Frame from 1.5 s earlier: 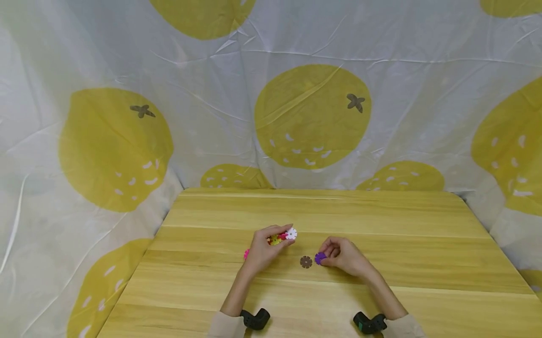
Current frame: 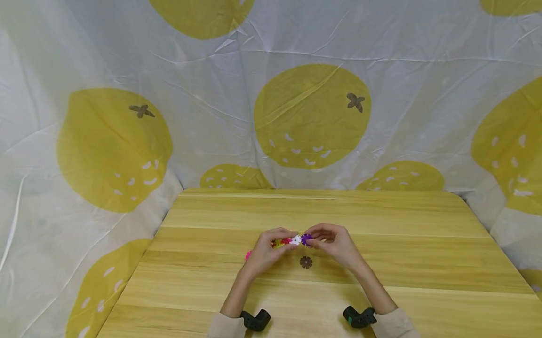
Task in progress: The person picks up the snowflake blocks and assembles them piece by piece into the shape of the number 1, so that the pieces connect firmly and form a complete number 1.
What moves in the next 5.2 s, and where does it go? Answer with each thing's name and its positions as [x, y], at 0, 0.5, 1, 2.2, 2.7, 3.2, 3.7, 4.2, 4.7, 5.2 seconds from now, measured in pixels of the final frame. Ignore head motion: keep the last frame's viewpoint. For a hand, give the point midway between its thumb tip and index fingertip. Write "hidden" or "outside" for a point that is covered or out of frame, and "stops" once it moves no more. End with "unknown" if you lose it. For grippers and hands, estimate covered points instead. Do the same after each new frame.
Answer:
purple snowflake block: [307, 239] [303, 242] [301, 241] [300, 241] [300, 239] [298, 239] stops
right hand: [301, 239] [299, 240] [296, 240] [296, 240] [298, 238] [301, 237] [301, 255] [299, 263] [301, 262] [304, 255]

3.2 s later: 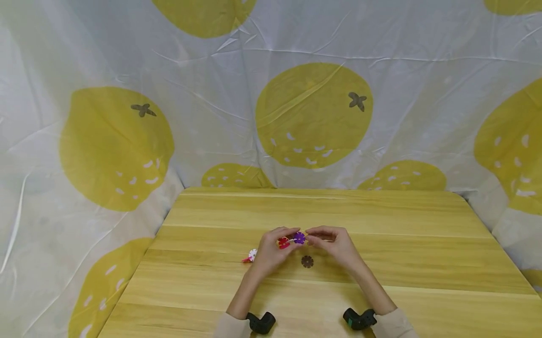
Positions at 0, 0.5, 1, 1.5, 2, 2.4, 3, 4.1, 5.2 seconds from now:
brown snowflake block: [307, 261] [307, 261] [309, 261] [309, 259] [313, 253] [311, 240] [308, 240] [310, 241] [311, 235]
left hand: [296, 239] [292, 237] [294, 240] [292, 240] [293, 240] [294, 241] [295, 243] [299, 245] [274, 246]
right hand: [302, 237] [302, 255] [300, 262] [302, 262] [305, 254] [307, 240] [304, 239] [304, 240] [309, 235]

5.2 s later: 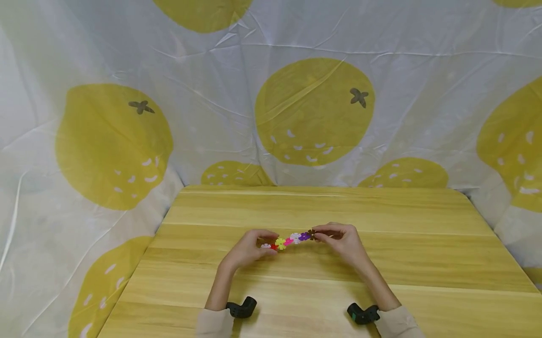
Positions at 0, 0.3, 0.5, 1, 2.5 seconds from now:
multicolored chain of snowflake blocks: [281, 244] [283, 242] [284, 240] [293, 233] [307, 233]
purple snowflake block: [304, 237] [306, 234] [308, 229] [311, 216] [305, 211]
brown snowflake block: [312, 234] [314, 232] [316, 226] [318, 211] [303, 205]
left hand: [274, 245] [271, 248] [274, 247] [286, 238] [302, 233]
right hand: [309, 233] [312, 231] [314, 227] [314, 214] [302, 223]

